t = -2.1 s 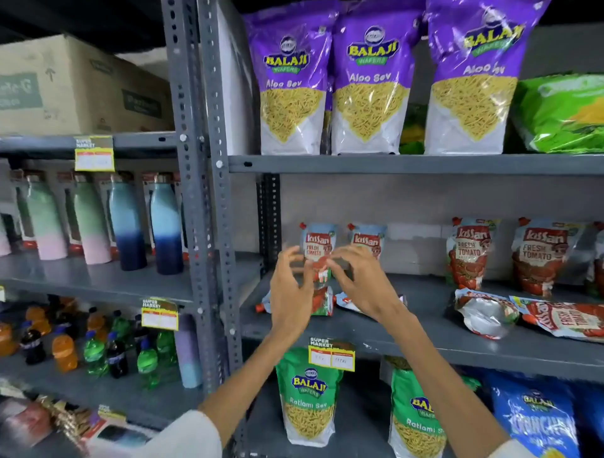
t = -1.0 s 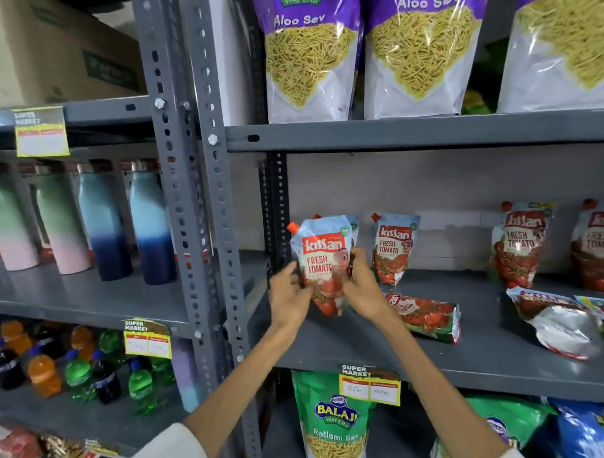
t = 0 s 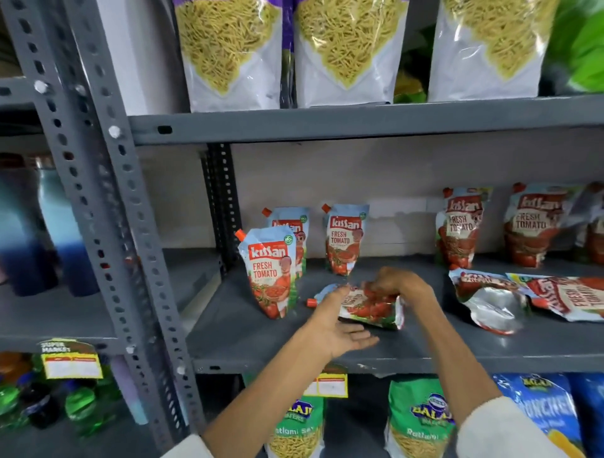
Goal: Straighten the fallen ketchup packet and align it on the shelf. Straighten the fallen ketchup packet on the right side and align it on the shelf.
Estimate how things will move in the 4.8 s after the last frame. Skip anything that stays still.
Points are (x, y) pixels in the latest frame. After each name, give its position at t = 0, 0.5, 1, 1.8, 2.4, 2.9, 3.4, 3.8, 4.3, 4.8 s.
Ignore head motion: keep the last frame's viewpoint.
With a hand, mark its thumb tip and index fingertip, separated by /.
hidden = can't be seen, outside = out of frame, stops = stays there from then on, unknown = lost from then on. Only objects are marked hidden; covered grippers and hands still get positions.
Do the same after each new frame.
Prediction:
small Kissan ketchup pouch: (363, 306) (361, 271) (353, 265) (347, 267) stops
large Kissan ketchup pouch: (489, 301) (489, 301) (489, 301) (486, 301) (491, 291) (485, 257) stops
large Kissan ketchup pouch: (564, 296) (564, 296) (564, 296) (564, 296) (564, 296) (564, 296) (564, 296) (543, 302) (563, 291) (588, 254)
left hand: (358, 285)/(365, 314) (375, 301)/(361, 278) (353, 298)/(329, 261) (464, 272)/(445, 279) (510, 294)/(500, 281) (495, 283)/(480, 247) (505, 288)/(474, 270) outside outside/(602, 295) (595, 268)/(577, 244)
right hand: (362, 288)/(375, 290) (369, 276)/(374, 271) (359, 277)/(365, 264) (517, 283)/(535, 320) (514, 288)/(504, 292) (516, 285)/(511, 254) (520, 280)/(516, 259) (587, 278)/(583, 276) (597, 274)/(585, 273) outside

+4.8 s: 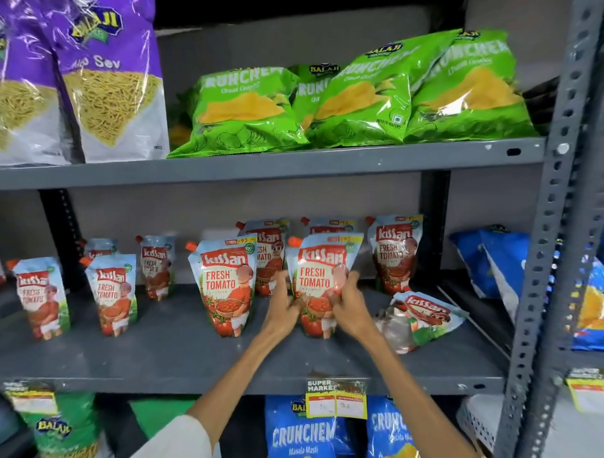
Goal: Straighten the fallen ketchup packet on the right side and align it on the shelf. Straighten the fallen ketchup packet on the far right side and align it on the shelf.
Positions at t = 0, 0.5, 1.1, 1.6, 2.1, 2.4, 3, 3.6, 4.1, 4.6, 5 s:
large Kissan ketchup pouch: (321, 283) (322, 282) (322, 282) (322, 282) (322, 282) (322, 282) (322, 282) (321, 284) (334, 284) (340, 285) (340, 285)
large Kissan ketchup pouch: (419, 320) (419, 320) (412, 325) (420, 275) (412, 284) (418, 283) (424, 280) stops
left hand: (305, 297)/(297, 275) (337, 286)/(334, 278) (406, 315)/(404, 320) (416, 301)/(397, 273) (426, 321)/(398, 295) (429, 317)/(407, 294) (417, 313)/(387, 282) (321, 316)/(304, 289) (339, 312)/(322, 292) (301, 318)/(282, 291) (218, 311)/(188, 285)
right hand: (332, 290)/(340, 280) (389, 273)/(393, 286) (433, 315)/(436, 324) (451, 293)/(451, 278) (430, 294)/(432, 295) (437, 292)/(442, 293) (439, 292)/(468, 278) (322, 311)/(327, 289) (338, 307)/(344, 296) (333, 307)/(350, 294) (237, 320)/(255, 294)

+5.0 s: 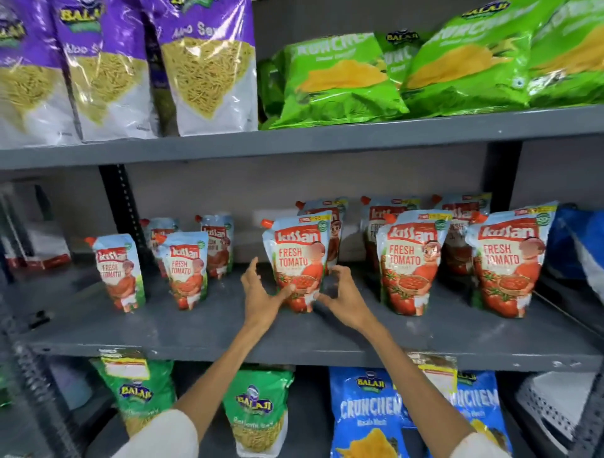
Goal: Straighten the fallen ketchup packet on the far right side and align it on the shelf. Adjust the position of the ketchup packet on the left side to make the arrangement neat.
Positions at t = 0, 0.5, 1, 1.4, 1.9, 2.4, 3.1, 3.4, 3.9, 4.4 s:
small Kissan ketchup pouch: (119, 273) (119, 273) (119, 273) (119, 273) (119, 273) (119, 273) (119, 273) (122, 273) (133, 274) (96, 275)
small Kissan ketchup pouch: (185, 269) (185, 269) (185, 269) (185, 269) (185, 269) (199, 272) stops
large Kissan ketchup pouch: (299, 263) (312, 266) (320, 262) stops
left hand: (292, 288)/(258, 262) (310, 301)/(300, 279) (320, 298)/(305, 274) (262, 291)/(252, 274) (177, 294)/(166, 271) (189, 297)/(187, 280) (108, 285)/(97, 281) (111, 296)/(103, 274) (120, 299)/(115, 278) (91, 317)/(91, 287)
right hand: (313, 296)/(327, 271) (326, 298)/(333, 284) (335, 293)/(346, 277) (282, 283)/(284, 274) (178, 295)/(201, 274) (195, 296)/(204, 281) (141, 284)/(141, 273) (115, 302)/(137, 277) (130, 303)/(141, 288) (90, 313)/(118, 287)

